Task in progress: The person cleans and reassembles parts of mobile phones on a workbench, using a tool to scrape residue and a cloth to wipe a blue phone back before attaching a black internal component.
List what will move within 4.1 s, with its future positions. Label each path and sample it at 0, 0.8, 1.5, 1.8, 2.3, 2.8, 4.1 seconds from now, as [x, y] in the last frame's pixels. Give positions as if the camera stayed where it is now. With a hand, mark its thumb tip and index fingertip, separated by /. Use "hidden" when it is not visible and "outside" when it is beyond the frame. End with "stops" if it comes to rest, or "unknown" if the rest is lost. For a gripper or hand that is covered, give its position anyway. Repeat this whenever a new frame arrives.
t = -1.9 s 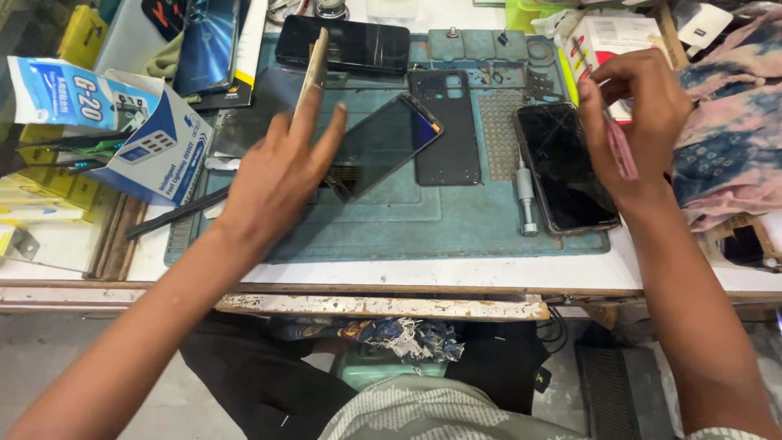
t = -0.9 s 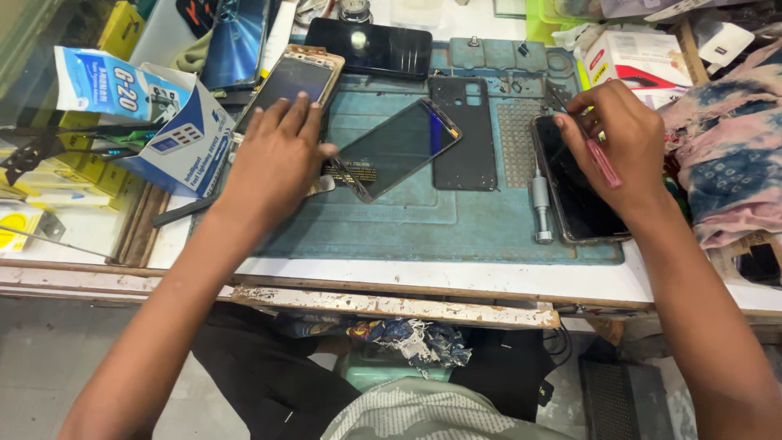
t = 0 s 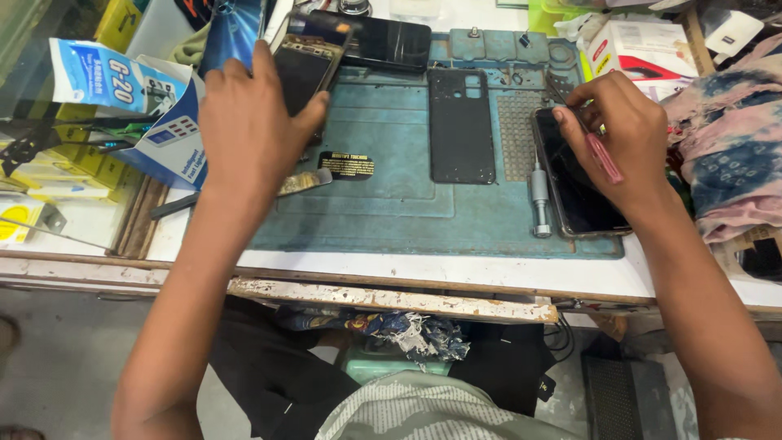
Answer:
dark glass screen panel: [310, 55] hidden hidden [283, 116] stops
pink-handled screwdriver: [599, 152] [600, 155] [602, 153] [606, 156] [617, 148] outside [593, 262]
silver precision screwdriver: [540, 196] [540, 196] [540, 196] [540, 196] [540, 196] [539, 165] [432, 163]
left hand: [323, 101]/[254, 45] [346, 77]/[314, 37] [359, 76]/[303, 24] [378, 105]/[347, 78] [498, 224]/[472, 169] [550, 227]/[543, 173] [400, 201]/[411, 168]
right hand: [557, 107]/[579, 106] [562, 116]/[582, 108] [560, 110]/[581, 111] [565, 112]/[586, 111] [580, 105]/[595, 107] outside [549, 235]/[637, 202]

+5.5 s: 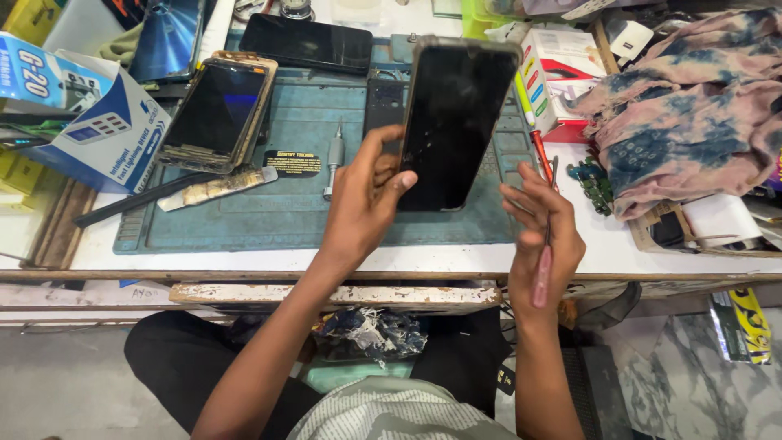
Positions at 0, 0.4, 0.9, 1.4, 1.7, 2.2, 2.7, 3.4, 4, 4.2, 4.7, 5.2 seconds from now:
pink-handled screwdriver: [544, 260] [541, 262] [553, 244] [559, 237] [563, 234] [647, 208] [673, 209] [662, 219] [544, 265] [588, 259] [485, 156] [485, 156]
blue Samsung phone: [452, 125] [452, 144] [450, 149] [456, 147] [460, 147] [461, 147] [466, 148] [467, 149] [465, 149] [468, 148] [437, 144] [427, 228]
clear phone case: [452, 125] [452, 144] [450, 148] [456, 147] [460, 147] [461, 147] [466, 148] [467, 149] [465, 149] [468, 148] [437, 144] [427, 228]
left hand: [416, 174]/[406, 132] [412, 188]/[400, 144] [412, 193]/[402, 150] [415, 189]/[408, 149] [419, 188]/[417, 145] [418, 194]/[420, 150] [455, 139]/[447, 121] [419, 93]/[416, 142] [421, 90]/[418, 144] [424, 89]/[418, 141] [372, 107]/[395, 127] [399, 267]/[400, 231]
right hand: [521, 233]/[531, 189] [524, 211]/[544, 207] [535, 181]/[547, 187] [537, 171]/[553, 175] [543, 164]/[558, 170] [574, 136]/[606, 146] [567, 140]/[589, 142] [554, 150]/[571, 161] [506, 155]/[521, 155] [524, 155]/[539, 152] [543, 129]/[527, 108] [461, 243]/[456, 204]

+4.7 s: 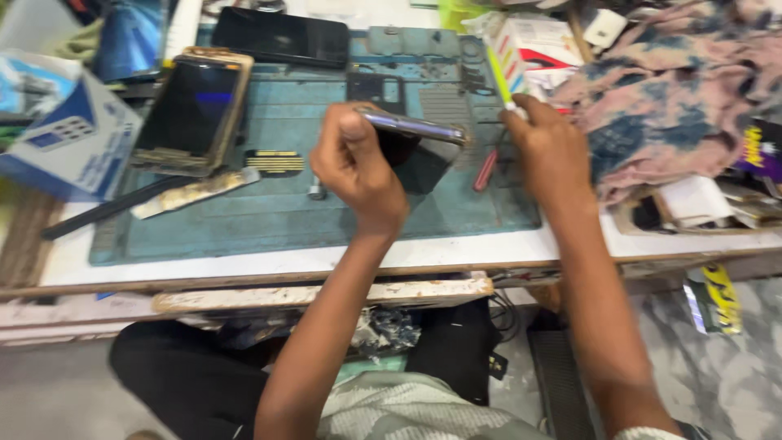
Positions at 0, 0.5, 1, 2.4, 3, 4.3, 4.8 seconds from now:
blue Samsung phone: [418, 147] [413, 231] [408, 231] [412, 235] [381, 212] [388, 253] [393, 230]
clear phone case: [418, 147] [413, 231] [408, 231] [412, 235] [383, 201] [450, 147] [517, 126]
left hand: [352, 113]/[376, 132] [388, 273]/[386, 236] [391, 271]/[382, 237] [422, 250]/[392, 210] [347, 259]/[374, 229] [381, 315]/[364, 219] [337, 316]/[364, 188]
right hand: [519, 126]/[504, 107] [447, 245]/[440, 206] [460, 268]/[432, 228] [405, 244]/[409, 207] [370, 258]/[386, 230] [535, 126]/[525, 123] [580, 106]/[572, 97]

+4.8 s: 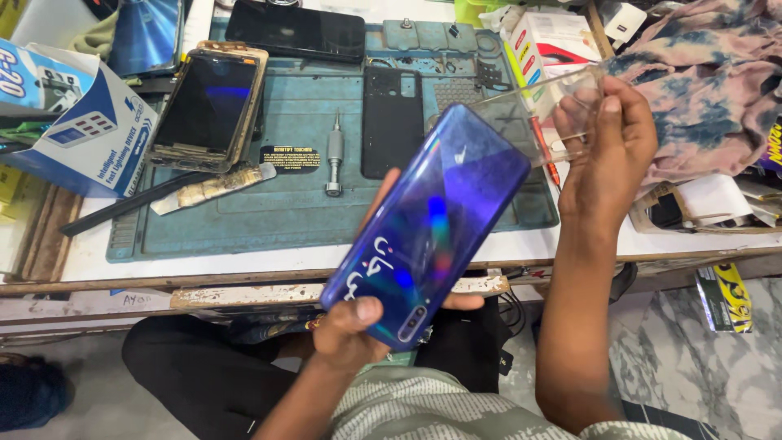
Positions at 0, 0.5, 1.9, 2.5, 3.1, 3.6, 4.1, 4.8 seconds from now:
blue Samsung phone: [428, 225] [465, 150] [469, 60] [281, 147] [256, 184] [256, 186] [308, 167] [495, 115]
clear phone case: [544, 120] hidden hidden [506, 152] [559, 181] [535, 177] [550, 191] [550, 191]
pink and blue tie-dye cloth: [699, 92] [699, 92] [699, 92] [699, 92] [699, 92] [699, 92] [712, 68] [734, 77]
left hand: [376, 310]/[395, 182] [405, 145]/[441, 108] [428, 127]/[427, 21] [257, 130]/[285, 84] [212, 166]/[244, 119] [212, 169]/[248, 127] [252, 131]/[324, 130] [467, 47]/[531, 89]
right hand: [611, 101]/[602, 91] [594, 130]/[548, 78] [467, 196]/[567, 93] [486, 184]/[520, 132] [602, 195]/[601, 190] [576, 188]/[562, 174] [662, 137]/[690, 133] [539, 70]/[565, 48]

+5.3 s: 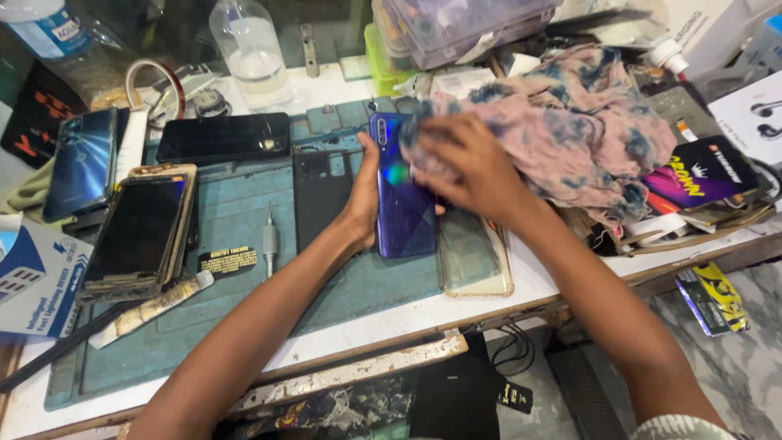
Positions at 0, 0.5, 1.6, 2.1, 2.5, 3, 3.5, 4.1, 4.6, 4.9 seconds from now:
blue Samsung phone: [403, 187] [405, 188] [407, 185] [410, 184] [397, 183] [392, 173] [391, 174] [399, 174] stops
pink and blue tie-dye cloth: [568, 132] [565, 138] [538, 145] [541, 139] [515, 145] [490, 148] [501, 149] [512, 146] stops
left hand: [357, 133]/[434, 158] [354, 134]/[434, 144] [356, 142]/[433, 160] [363, 137]/[442, 154] [357, 137]/[428, 156] [352, 133]/[423, 141] [344, 134]/[421, 136] [345, 132]/[422, 139] [347, 129]/[417, 146] [341, 134]/[421, 143]
right hand: [423, 180]/[424, 147] [422, 174]/[417, 140] [403, 148]/[397, 117] [425, 147]/[427, 126] [398, 155]/[405, 133] [396, 220]/[389, 208] [392, 232]/[382, 201] [426, 245]/[395, 235] [424, 252]/[393, 239] [424, 233]/[397, 228]

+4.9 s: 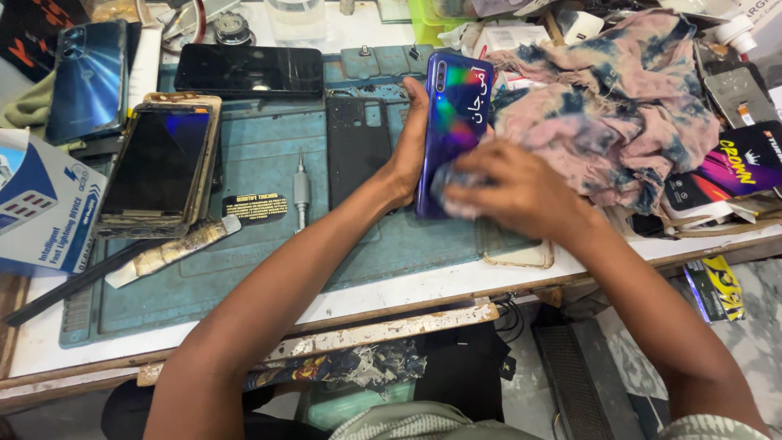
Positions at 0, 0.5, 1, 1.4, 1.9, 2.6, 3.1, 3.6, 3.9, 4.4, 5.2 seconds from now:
blue Samsung phone: [455, 134] [455, 118] [450, 133] [445, 134] [451, 126] [449, 131] [448, 131] [456, 129] [456, 121] [141, 242] [317, 205]
pink and blue tie-dye cloth: [605, 112] [574, 114] [579, 123] [572, 114] [579, 120] [584, 119] [609, 125] [614, 119] stops
left hand: [402, 79]/[481, 100] [405, 77]/[479, 110] [402, 86]/[474, 99] [397, 90]/[474, 103] [404, 91]/[470, 116] [397, 83]/[476, 116] [399, 83]/[478, 96] [409, 78]/[489, 89] [392, 67]/[492, 71] outside/[133, 161] [292, 164]/[312, 154]
right hand: [473, 199]/[448, 191] [452, 209]/[427, 196] [464, 98]/[453, 79] [448, 143]/[438, 115] [452, 173]/[433, 149] [464, 182]/[451, 167] [489, 126]/[472, 101] unknown

